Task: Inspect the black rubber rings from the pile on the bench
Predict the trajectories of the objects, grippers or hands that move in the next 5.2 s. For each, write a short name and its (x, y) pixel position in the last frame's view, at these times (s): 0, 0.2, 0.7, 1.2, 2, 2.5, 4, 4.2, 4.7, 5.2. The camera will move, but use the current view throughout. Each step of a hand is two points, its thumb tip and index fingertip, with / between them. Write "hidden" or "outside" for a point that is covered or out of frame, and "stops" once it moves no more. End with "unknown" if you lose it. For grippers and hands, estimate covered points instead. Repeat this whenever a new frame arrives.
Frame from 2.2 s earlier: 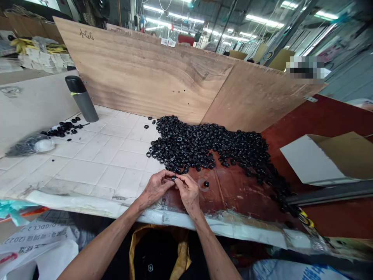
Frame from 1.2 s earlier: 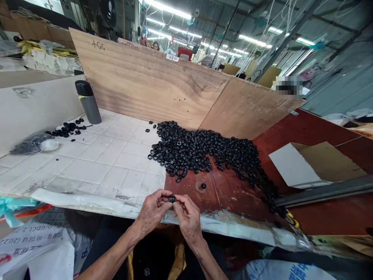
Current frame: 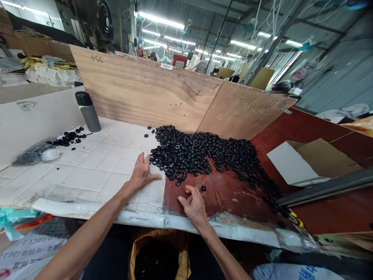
black rubber ring: hidden hidden hidden (184, 188) (175, 191) (177, 190) (173, 186) (172, 185) (175, 184) (174, 202)
left hand: (161, 177)/(150, 155) (166, 180)/(161, 156) (175, 198)/(171, 174) (170, 192)/(169, 188) (172, 194)/(172, 191) (174, 192)/(177, 189) (173, 188)/(174, 184) (174, 188)/(175, 185) (173, 188)/(175, 184) (174, 205)/(176, 201)
right hand: (182, 197)/(185, 188) (182, 193)/(188, 182) (187, 190)/(184, 181) (184, 190)/(185, 187) (179, 194)/(176, 188) (178, 193)/(178, 189) (177, 188)/(175, 185) (176, 186)/(177, 197) (177, 187)/(174, 187) (179, 203)/(175, 201)

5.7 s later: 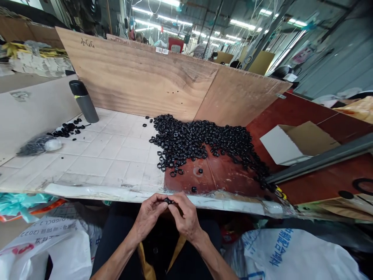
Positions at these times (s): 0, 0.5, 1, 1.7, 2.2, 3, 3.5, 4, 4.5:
black rubber ring: (168, 201) (166, 206) (166, 212) hidden hidden hidden hidden hidden hidden
black rubber ring: (194, 189) (194, 189) (194, 189) (195, 189) (180, 178) (172, 182) stops
left hand: (168, 204)/(169, 200) (165, 210)/(166, 205) (166, 214)/(167, 210) (172, 201)/(172, 200) (171, 181)/(174, 177) (173, 184)/(174, 181) (171, 182)/(171, 178) stops
right hand: (172, 203)/(168, 198) (169, 210)/(167, 215) (171, 215)/(166, 214) (194, 194)/(193, 187) (181, 180)/(180, 177) (175, 182)/(173, 182) (174, 181)/(172, 179) (173, 180)/(172, 177) (175, 175)/(172, 177)

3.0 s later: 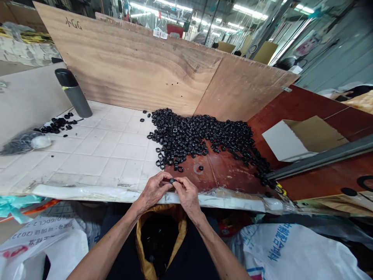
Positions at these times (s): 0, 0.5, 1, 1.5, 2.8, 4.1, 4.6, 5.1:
black rubber ring: (200, 168) (200, 168) (200, 168) (200, 168) (200, 168) (200, 168) (198, 169) (175, 174)
left hand: (173, 184)/(174, 180) (170, 181)/(171, 177) (170, 180)/(169, 176) (169, 182)/(171, 178) (170, 184)/(170, 181) (166, 186)/(166, 184) (168, 178)/(167, 172) (167, 178)/(168, 174)
right hand: (175, 182)/(173, 181) (173, 181)/(172, 178) (172, 180)/(172, 176) (174, 174)/(172, 175) (171, 181)/(170, 184) (181, 178)/(180, 167) (198, 169)/(194, 165) (177, 174)/(177, 176)

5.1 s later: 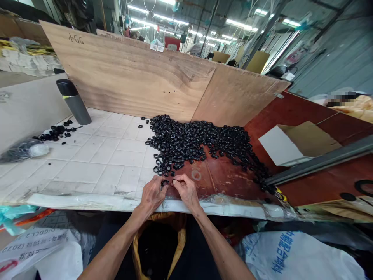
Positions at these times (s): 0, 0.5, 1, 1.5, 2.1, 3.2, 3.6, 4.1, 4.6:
black rubber ring: (173, 180) (168, 182) (169, 183) (168, 183) (169, 182) (170, 182) (169, 182) (168, 197) hidden
left hand: (165, 185)/(166, 180) (168, 186)/(170, 180) (169, 186)/(172, 180) (169, 186)/(170, 181) (169, 185)/(170, 180) (169, 186)/(171, 181) (168, 186)/(169, 181) (164, 200)/(170, 196) (167, 178)/(168, 180)
right hand: (175, 181)/(175, 182) (172, 185)/(172, 182) (172, 184)/(171, 179) (171, 185)/(170, 184) (172, 185)/(172, 181) (172, 184)/(170, 187) (175, 183)/(171, 188) (170, 196)/(169, 198) (173, 182)/(169, 179)

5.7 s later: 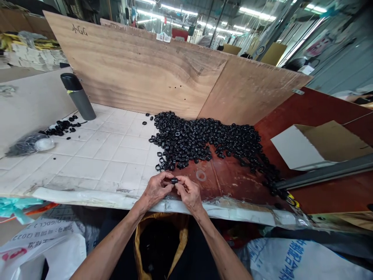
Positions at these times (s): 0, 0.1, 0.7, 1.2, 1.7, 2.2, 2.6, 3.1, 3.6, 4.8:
black rubber ring: (174, 180) (174, 182) (173, 181) (173, 180) (173, 179) (174, 179) (174, 187) (174, 210) hidden hidden
left hand: (172, 185)/(174, 180) (173, 186)/(175, 181) (174, 185)/(174, 180) (174, 185)/(174, 180) (174, 183)/(173, 177) (175, 184)/(173, 178) (174, 192)/(175, 187) (167, 213)/(177, 206) (170, 233)/(172, 226) (160, 178)/(162, 170)
right hand: (178, 184)/(175, 180) (177, 183)/(175, 181) (177, 183)/(174, 181) (177, 182)/(177, 175) (179, 179)/(177, 188) (177, 182)/(176, 182) (176, 189)/(175, 188) (173, 198)/(177, 211) (177, 197)/(181, 208) (177, 179)/(177, 172)

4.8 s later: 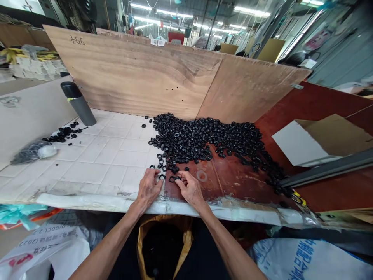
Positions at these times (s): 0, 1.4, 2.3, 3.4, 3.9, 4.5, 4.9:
black rubber ring: (173, 179) (168, 180) (168, 180) (167, 180) (169, 182) (166, 179) (166, 191)
left hand: (160, 180)/(162, 172) (167, 183)/(171, 176) (169, 183)/(172, 176) (168, 182)/(171, 178) (168, 183)/(172, 180) (166, 181)/(168, 176) (167, 194)/(171, 189)
right hand: (178, 180)/(176, 173) (170, 183)/(168, 178) (170, 178)/(173, 184) (170, 183)/(167, 180) (173, 176)/(171, 182) (170, 180)/(169, 181) (171, 190)/(172, 196)

